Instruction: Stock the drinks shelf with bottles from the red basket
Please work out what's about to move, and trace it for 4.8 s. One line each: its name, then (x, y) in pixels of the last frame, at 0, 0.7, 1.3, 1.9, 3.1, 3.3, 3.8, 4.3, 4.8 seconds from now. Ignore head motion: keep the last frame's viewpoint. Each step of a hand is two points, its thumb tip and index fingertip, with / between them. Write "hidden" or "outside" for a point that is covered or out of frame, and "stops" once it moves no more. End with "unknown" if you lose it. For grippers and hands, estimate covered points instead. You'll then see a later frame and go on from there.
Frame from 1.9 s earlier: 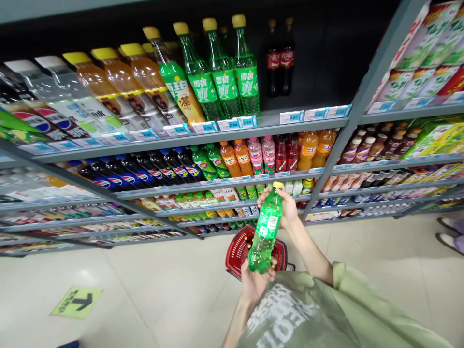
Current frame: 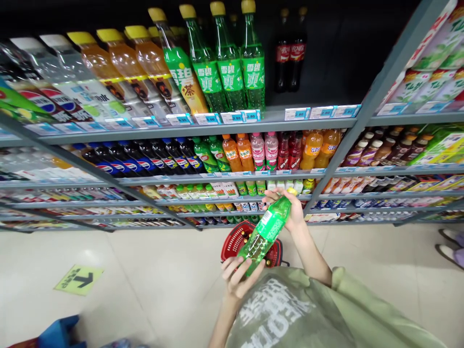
green Sprite bottle with yellow cap: (265, 233) (267, 231) (285, 197) (324, 170) (338, 177) (333, 179) (306, 183) (306, 190) (305, 189)
green Sprite bottle with yellow cap: (252, 61) (252, 61) (252, 61) (250, 71) (252, 72) (252, 71) (249, 64) stops
green Sprite bottle with yellow cap: (228, 63) (228, 63) (228, 63) (228, 63) (228, 63) (228, 63) (228, 63) (227, 73) (232, 73)
left hand: (256, 260)/(265, 264) (249, 250)/(248, 250) (265, 218)/(265, 197) (268, 76)/outside (252, 69)/(262, 30) (252, 65)/(263, 19) (225, 79)/(225, 23) (239, 79)/(235, 29) (241, 73)/(236, 21)
right hand: (279, 190)/(275, 190) (284, 210)/(281, 203) (299, 185)/(310, 166) (349, 145)/(367, 118) (360, 156)/(367, 140) (354, 157)/(361, 142) (320, 164)/(330, 148) (317, 176)/(331, 159) (316, 176)/(328, 161)

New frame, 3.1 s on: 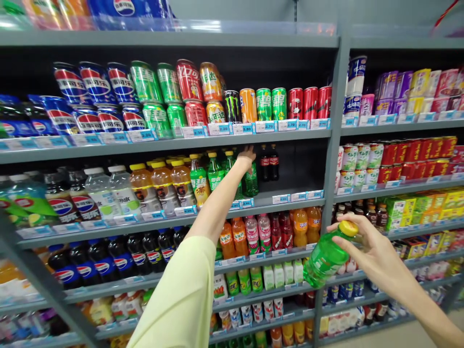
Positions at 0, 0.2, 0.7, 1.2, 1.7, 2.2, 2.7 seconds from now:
green Sprite bottle with yellow cap: (328, 255) (325, 257) (306, 265) (308, 273) (306, 272) (307, 281) (299, 278)
left hand: (250, 175)/(255, 157) (250, 174)/(256, 154) (233, 184)/(236, 159) (242, 182)/(240, 158) (243, 177)/(241, 155) (236, 177)/(242, 157) (221, 188)/(220, 158)
right hand: (335, 236)/(336, 222) (331, 237)/(333, 224) (311, 245)/(315, 230) (312, 256)/(318, 240) (311, 256)/(317, 241) (311, 263)/(315, 246) (302, 262)/(306, 246)

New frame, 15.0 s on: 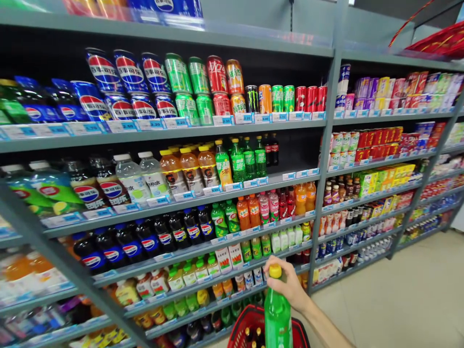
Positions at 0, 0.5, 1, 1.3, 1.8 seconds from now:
green Sprite bottle with yellow cap: hidden (283, 329) (281, 332) (266, 324) (272, 312)
right hand: (266, 284)/(264, 275) (273, 268)/(273, 261) (278, 255)/(269, 252) (274, 253)/(260, 256) (288, 242)/(270, 241)

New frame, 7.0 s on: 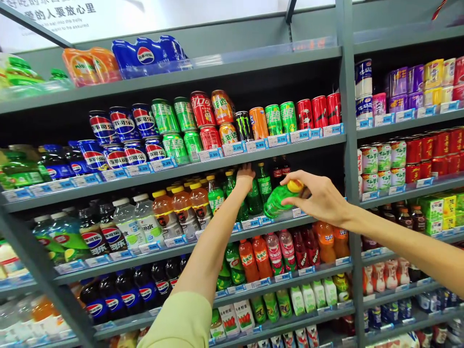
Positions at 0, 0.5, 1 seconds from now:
green Sprite bottle with yellow cap: (281, 199) (265, 197) (265, 198)
right hand: (283, 200)/(283, 186) (263, 196)/(262, 183) (262, 197)/(262, 185)

